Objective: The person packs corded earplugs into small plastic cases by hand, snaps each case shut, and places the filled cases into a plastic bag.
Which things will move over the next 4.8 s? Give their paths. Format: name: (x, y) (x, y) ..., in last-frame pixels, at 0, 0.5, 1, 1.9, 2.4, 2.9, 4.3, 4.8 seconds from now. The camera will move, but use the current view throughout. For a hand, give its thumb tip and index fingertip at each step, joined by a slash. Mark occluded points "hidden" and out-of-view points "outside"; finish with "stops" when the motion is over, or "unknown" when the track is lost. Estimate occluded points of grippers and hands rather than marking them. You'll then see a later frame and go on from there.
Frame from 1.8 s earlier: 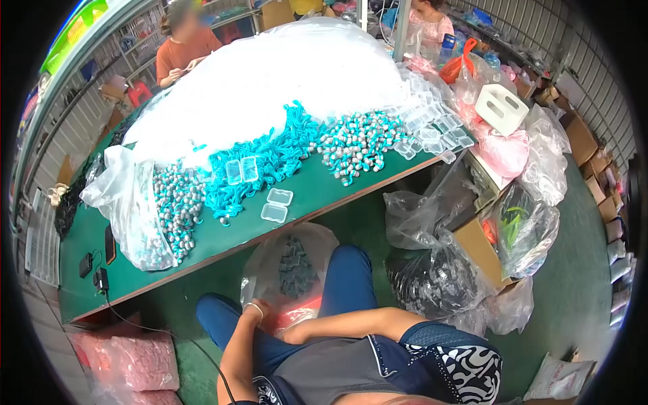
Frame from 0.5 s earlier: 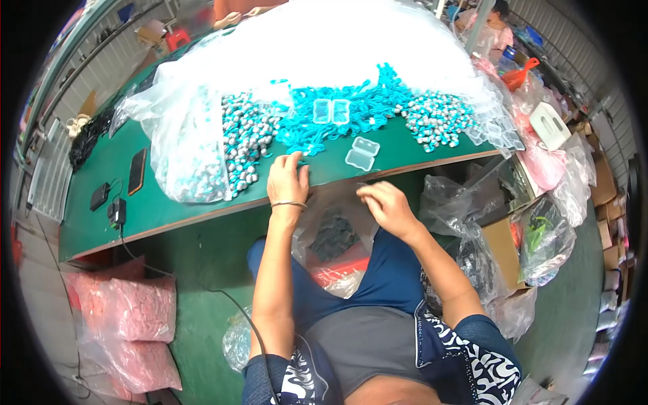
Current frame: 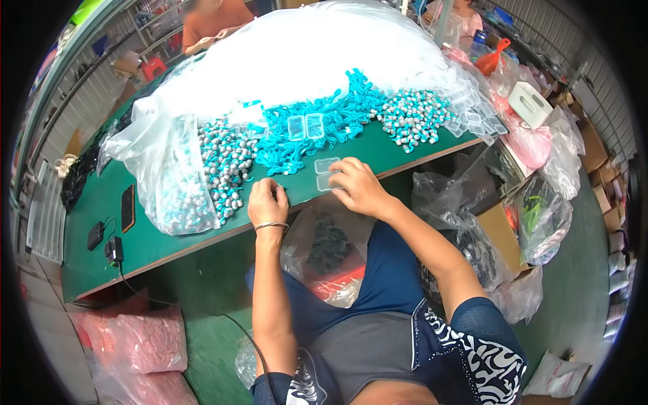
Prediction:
grey and teal earplug: hidden (281, 190) (299, 183) (325, 180) (325, 180) hidden hidden hidden
grey and teal earplug: hidden hidden (368, 133) (335, 176) (337, 176) hidden hidden hidden
left hand: (280, 187)/(275, 187) (278, 191)/(275, 186) (298, 186)/(294, 178) (326, 186)/(316, 169) (327, 190)/(317, 169) (329, 193)/(319, 173) (331, 194)/(315, 166) (329, 194)/(317, 168)
right hand: (336, 192)/(334, 185) (372, 121)/(370, 119) (374, 134)/(368, 130) (342, 157)/(340, 154) (342, 139)/(345, 135) (343, 170)/(340, 166) (338, 162)/(332, 154) (353, 175)/(345, 166)

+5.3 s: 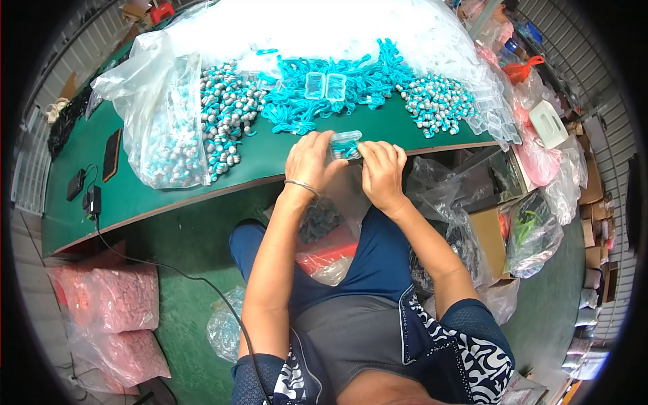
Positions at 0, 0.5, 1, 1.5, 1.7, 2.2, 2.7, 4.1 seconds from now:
clear plastic case: (345, 146) (347, 148) (344, 149) (342, 145) (342, 146) (342, 147) (337, 145) (330, 230)
left hand: (340, 163)/(331, 134) (344, 162)/(333, 135) (342, 160)/(331, 137) (337, 158)/(325, 144) (335, 159)/(327, 146) (331, 159)/(325, 152) (333, 150)/(328, 140) (324, 147)/(321, 147)
right hand: (366, 162)/(360, 146) (368, 157)/(370, 131) (353, 160)/(354, 138) (349, 157)/(352, 134) (348, 156)/(351, 134) (349, 158)/(353, 138) (342, 152)/(342, 138) (332, 235)/(333, 229)

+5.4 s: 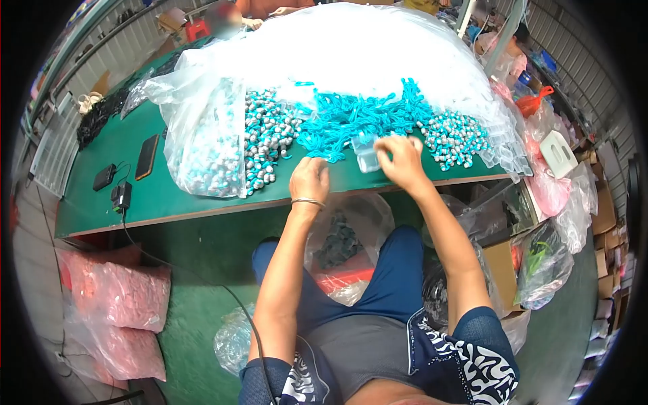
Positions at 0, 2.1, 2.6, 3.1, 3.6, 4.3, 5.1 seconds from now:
clear plastic case: (367, 153) (362, 165) stops
grey and teal earplug: hidden (319, 169) (322, 169) (362, 170) (361, 172) (360, 174) hidden
grey and teal earplug: hidden hidden (399, 154) (369, 166) (370, 169) (370, 172) hidden
coiled teal cord: hidden hidden hidden hidden hidden (373, 139) (360, 173)
left hand: (325, 171)/(324, 165) (319, 170)/(314, 166) (320, 169)/(317, 164) (358, 173)/(355, 166) (359, 174)/(352, 161) (361, 184)/(354, 165) (361, 185)/(354, 166)
right hand: (380, 152)/(378, 149) (425, 143)/(424, 139) (401, 156)/(400, 151) (371, 171)/(373, 164) (372, 168)/(372, 166) (379, 143)/(378, 137) (372, 180)/(367, 167)

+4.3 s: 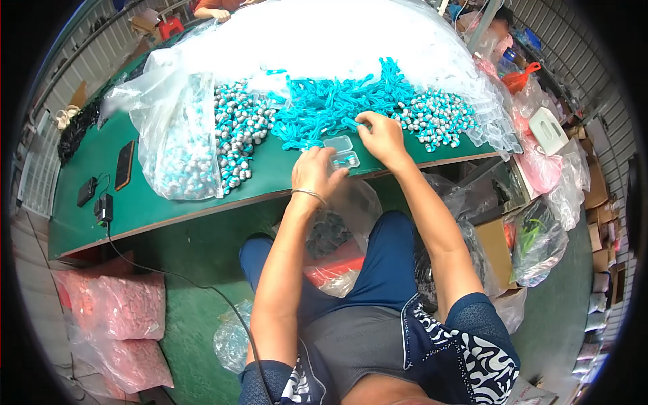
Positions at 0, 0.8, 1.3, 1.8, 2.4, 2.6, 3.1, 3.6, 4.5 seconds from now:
clear plastic case: (342, 153) (340, 155) (342, 154) (346, 160) (346, 161) (348, 162) (342, 159) (341, 159) (338, 187)
coiled teal cord: (351, 124) (340, 160) (344, 158) (346, 161) (345, 161) (348, 161) (342, 157) (341, 158) hidden
left hand: (342, 172)/(333, 152) (342, 173)/(333, 154) (342, 173)/(333, 154) (343, 173)/(334, 142) (343, 173)/(335, 149) (342, 174)/(336, 152) (340, 169)/(325, 155) (338, 169)/(327, 159) (332, 168)/(331, 168)
right hand: (359, 127)/(357, 121) (354, 168)/(346, 153) (353, 143)/(349, 137) (363, 154)/(358, 143) (368, 169)/(362, 156) (363, 169)/(364, 148) (350, 169)/(348, 147) (348, 171)/(347, 147) (340, 191)/(343, 181)

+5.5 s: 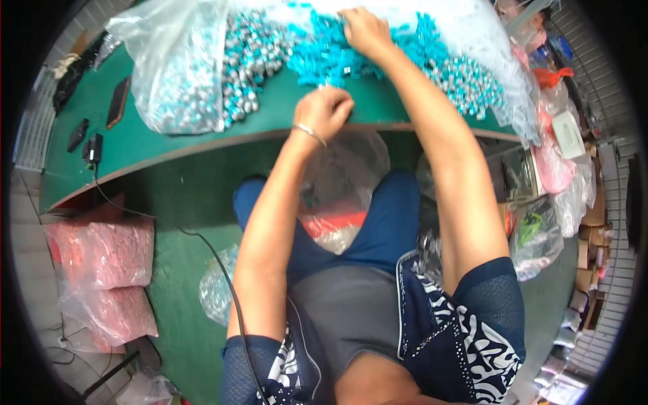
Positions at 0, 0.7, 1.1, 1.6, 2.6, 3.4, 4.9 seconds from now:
left hand: (349, 103)/(346, 100) (351, 104)/(349, 102) (265, 101)/(263, 88) (268, 95)/(273, 86) (305, 89)/(304, 84) (305, 84)/(304, 73) (340, 113)/(347, 108)
right hand: (347, 24)/(339, 11) (382, 98)/(382, 78) (373, 94)/(374, 87) (375, 94)/(373, 89) (375, 95)/(371, 93) (377, 96)/(371, 93) (424, 84)/(423, 81)

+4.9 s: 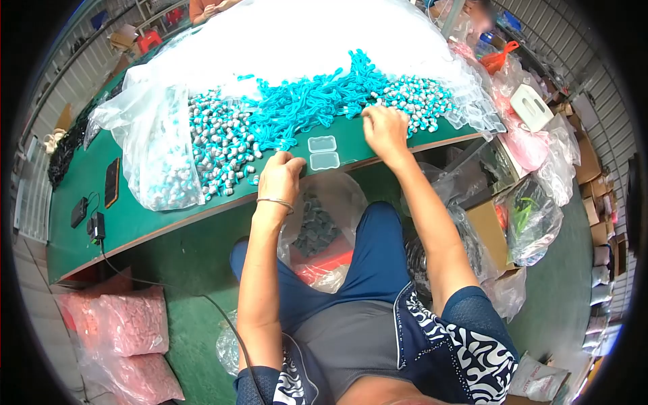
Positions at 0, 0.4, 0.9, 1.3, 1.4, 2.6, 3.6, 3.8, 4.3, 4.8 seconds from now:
clear plastic case: (323, 153) (323, 153) (323, 154) (321, 149) (318, 147) (359, 143) hidden hidden hidden hidden
clear plastic bag of filled cases: (319, 223) (319, 223) (319, 223) (319, 223) (319, 223) (302, 239) (299, 223) stops
left hand: (297, 169)/(301, 163) (300, 167)/(299, 160) (312, 161)/(311, 154) (313, 157)/(313, 152) (314, 158)/(313, 152) (308, 268)/(299, 263) (302, 270)/(299, 268) (302, 270)/(299, 267) (307, 270)/(303, 267) (311, 268)/(303, 265)
right hand: (366, 119)/(365, 117) (377, 115)/(374, 114) (338, 145)/(330, 142) (348, 166)/(341, 161) (349, 181)/(342, 178) (302, 250)/(303, 247) (302, 253)/(302, 251) (303, 255)/(303, 253) (305, 258)/(305, 257) (305, 264)/(305, 262)

